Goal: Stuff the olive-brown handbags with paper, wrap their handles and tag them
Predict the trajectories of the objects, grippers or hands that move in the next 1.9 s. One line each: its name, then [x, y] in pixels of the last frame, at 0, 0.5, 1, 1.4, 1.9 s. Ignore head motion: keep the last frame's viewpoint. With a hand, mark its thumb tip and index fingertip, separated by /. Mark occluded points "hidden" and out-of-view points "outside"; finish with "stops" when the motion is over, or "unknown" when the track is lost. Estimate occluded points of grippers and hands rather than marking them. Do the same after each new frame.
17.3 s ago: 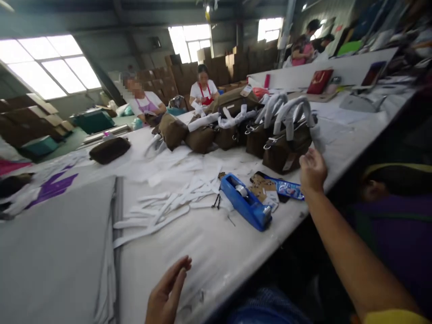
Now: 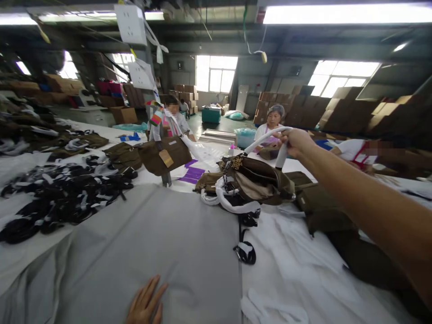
left hand: [156, 307]/[167, 286] [160, 311]/[162, 286] [163, 320]/[164, 294] unknown

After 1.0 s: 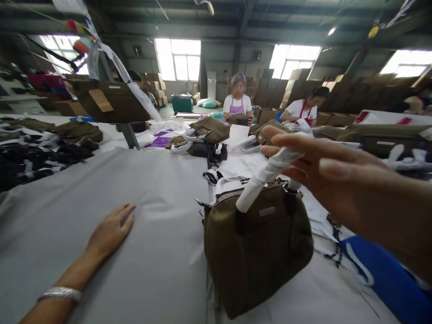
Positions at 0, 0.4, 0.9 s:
olive-brown handbag with wrapped handles: [258, 243] outside outside
left hand: [133, 215]/[135, 206] [302, 311]/[271, 304] outside

